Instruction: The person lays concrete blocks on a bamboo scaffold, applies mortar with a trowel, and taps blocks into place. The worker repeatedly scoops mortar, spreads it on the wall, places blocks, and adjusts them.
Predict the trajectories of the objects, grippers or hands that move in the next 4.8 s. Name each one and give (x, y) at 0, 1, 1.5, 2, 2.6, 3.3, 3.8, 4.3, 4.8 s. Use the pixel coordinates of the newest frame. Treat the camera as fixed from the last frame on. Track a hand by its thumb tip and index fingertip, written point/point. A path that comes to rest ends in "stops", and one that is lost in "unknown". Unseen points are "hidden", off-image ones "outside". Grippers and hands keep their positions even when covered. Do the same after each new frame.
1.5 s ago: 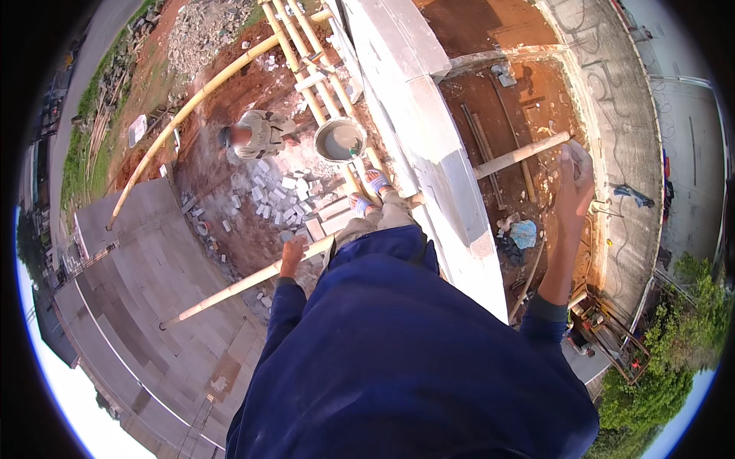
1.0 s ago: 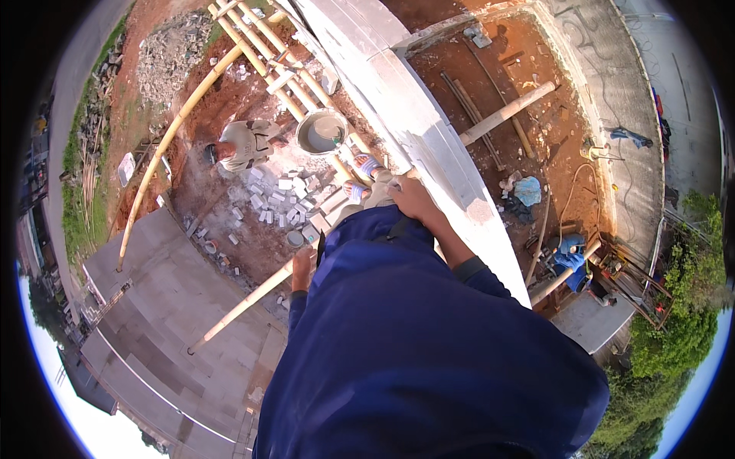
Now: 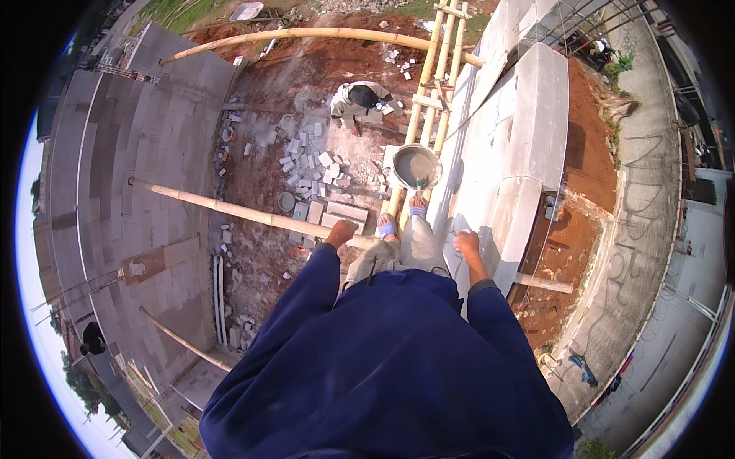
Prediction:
grey concrete block: hidden hidden hidden (359, 105) (359, 105) (370, 121) (370, 125) (351, 176) (346, 215)
left hand: (350, 236)/(353, 227) (373, 188)/(370, 190) (383, 179)/(379, 182) (377, 190)/(371, 189) (374, 183)/(362, 172) (364, 159)/(364, 142) (355, 173)/(339, 163) (356, 244)/(334, 244) (369, 279)/(347, 284)
right hand: (456, 230)/(455, 231) (410, 254)/(428, 258) (411, 249)/(428, 248) (414, 246)/(430, 239) (415, 243)/(427, 239) (420, 242)/(436, 239) (416, 211)/(423, 202) (351, 222)/(344, 221) (351, 247)/(347, 252)

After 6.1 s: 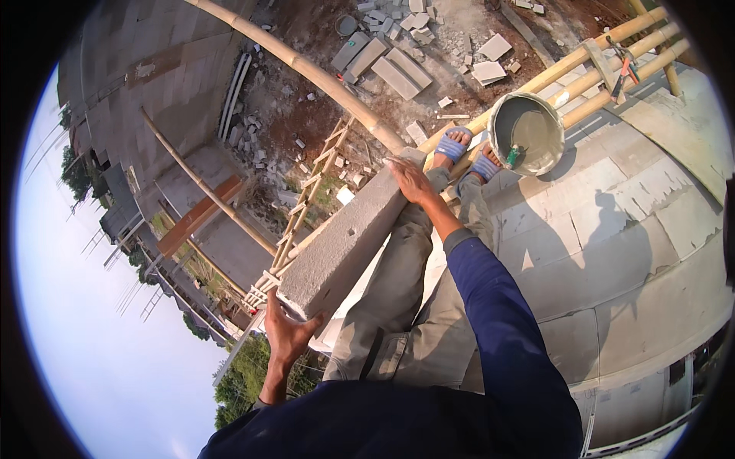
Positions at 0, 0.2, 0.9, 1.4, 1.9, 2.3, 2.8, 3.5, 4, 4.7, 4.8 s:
grey concrete block: (348, 239) (338, 230) (421, 171) (430, 168) (443, 210) (438, 209) (451, 185) (470, 167) (471, 168) (465, 192) (464, 194)
trowel with green handle: (519, 150) (519, 150) (528, 132) (519, 127) (526, 144) (530, 168) (523, 187) (484, 238) (468, 230) (454, 230) (452, 229)
left hand: (325, 311)/(285, 286) (307, 325)/(258, 293) (352, 271)/(294, 219) (347, 269)/(304, 218) (368, 285)/(339, 243) (412, 257)/(384, 230) (446, 232)/(410, 209) (480, 203)/(440, 148) (461, 188)/(455, 150) (453, 178)/(457, 149) (452, 180)/(456, 151)
right hand: (392, 169)/(390, 160) (434, 138)/(434, 135) (505, 146)/(513, 146) (506, 139)/(510, 144) (510, 169)/(518, 175) (510, 196)/(512, 209) (503, 219)/(505, 235) (454, 270)/(457, 282) (442, 273)/(450, 273) (420, 282)/(436, 276) (417, 281)/(433, 274)

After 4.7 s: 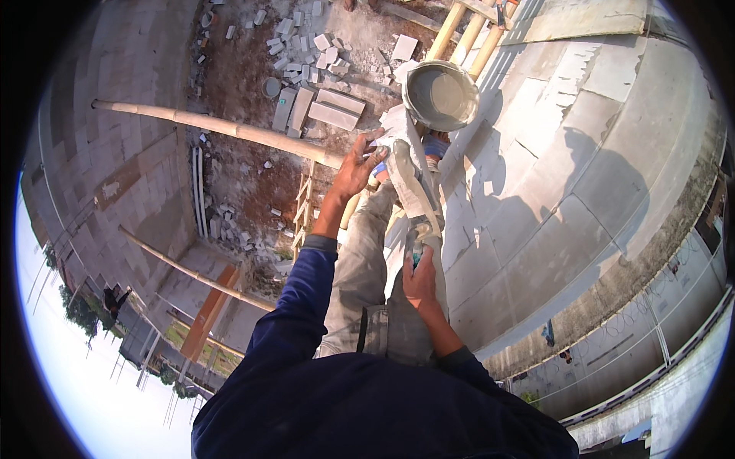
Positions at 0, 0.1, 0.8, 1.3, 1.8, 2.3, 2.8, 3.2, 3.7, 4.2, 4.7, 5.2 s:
grey concrete block: (404, 161) (404, 163) (405, 157) (407, 162) (407, 160) (405, 163) (380, 166) (284, 225) (112, 453) hidden hidden outside
trowel with green handle: (413, 197) (413, 199) (465, 129) (453, 110) stops
left hand: (386, 153)/(381, 131) (386, 154)/(381, 133) (384, 152)/(381, 132) (387, 158)/(382, 138) (388, 161)/(376, 137) (366, 130)/(378, 123) (322, 127)/(349, 121) (278, 187)/(285, 160) (191, 252)/(236, 189) unknown
right hand: (409, 257)/(421, 245) (406, 258)/(418, 247) (458, 157)/(465, 154) (412, 208)/(438, 181) (409, 199)/(423, 185) (403, 191)/(422, 175) (385, 198)/(412, 177) (351, 419)/(423, 391) unknown

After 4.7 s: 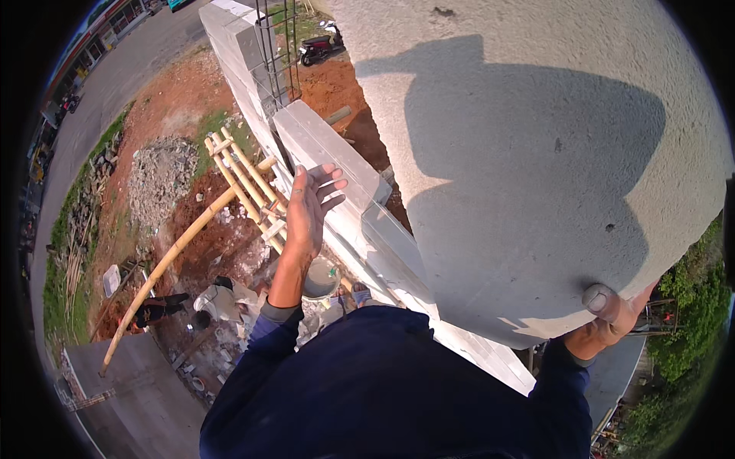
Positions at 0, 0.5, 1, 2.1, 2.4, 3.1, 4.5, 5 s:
grey concrete block: (528, 161) (536, 213) (460, 236) (416, 258) (406, 260) (419, 266) (403, 276) (409, 280)
left hand: (300, 167)/(330, 165) (389, 258)/(369, 234) (412, 268)/(388, 233) (410, 274)/(388, 235) (408, 272)/(399, 232) (407, 266)/(413, 235) (385, 257)/(397, 227) unknown
right hand: (585, 291)/(615, 208) (567, 237)/(593, 178) (473, 244)/(487, 201) (419, 260)/(424, 225) (428, 257)/(419, 231) (420, 364)/(424, 352) (500, 304)/(489, 294) (495, 297)/(482, 288)

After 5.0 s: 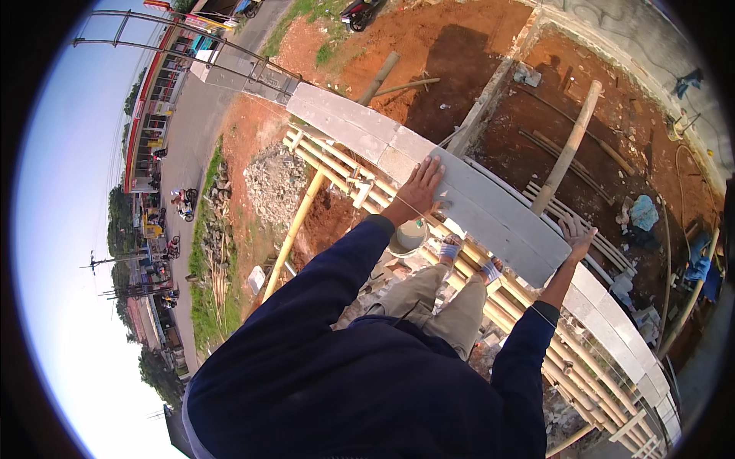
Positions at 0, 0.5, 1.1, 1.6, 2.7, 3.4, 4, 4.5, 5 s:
grey concrete block: (496, 218) (491, 215) (505, 205) (451, 118) (451, 118) (451, 118) (451, 118) (482, 202) (481, 198)
claw hammer with orange handle: hidden hidden hidden (355, 187) (355, 187) (351, 187) (384, 238) (487, 215) (529, 267)
right hand: (595, 230)/(580, 218) (600, 231)/(589, 219) (509, 263)/(519, 252) (500, 295)/(503, 291) (390, 210)/(395, 206) (357, 195)/(364, 192) (399, 264)/(409, 262) (479, 247)/(480, 251) (508, 284)/(504, 289)

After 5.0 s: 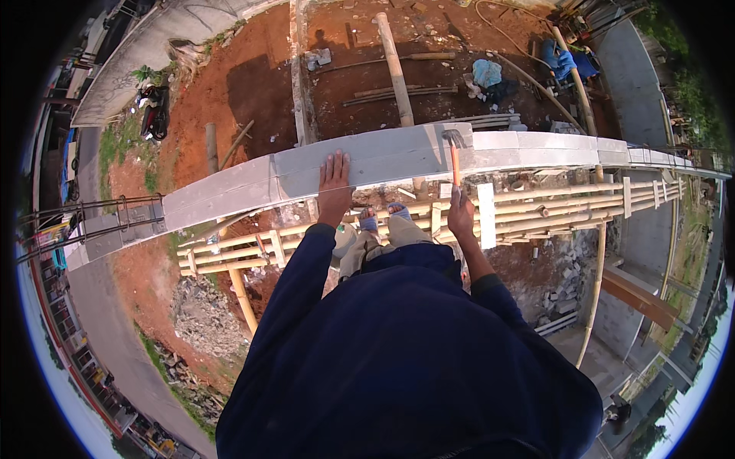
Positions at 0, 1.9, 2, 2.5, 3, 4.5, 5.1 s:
claw hammer with orange handle: (455, 164) (343, 151) (390, 158) (452, 159) (403, 185) (407, 175) (446, 157)
right hand: (454, 188)/(452, 196) (363, 175)/(379, 183) (398, 184)/(409, 196) (450, 182)/(453, 193) (409, 217)/(416, 218) (412, 201)/(418, 211) (437, 184)/(428, 199)

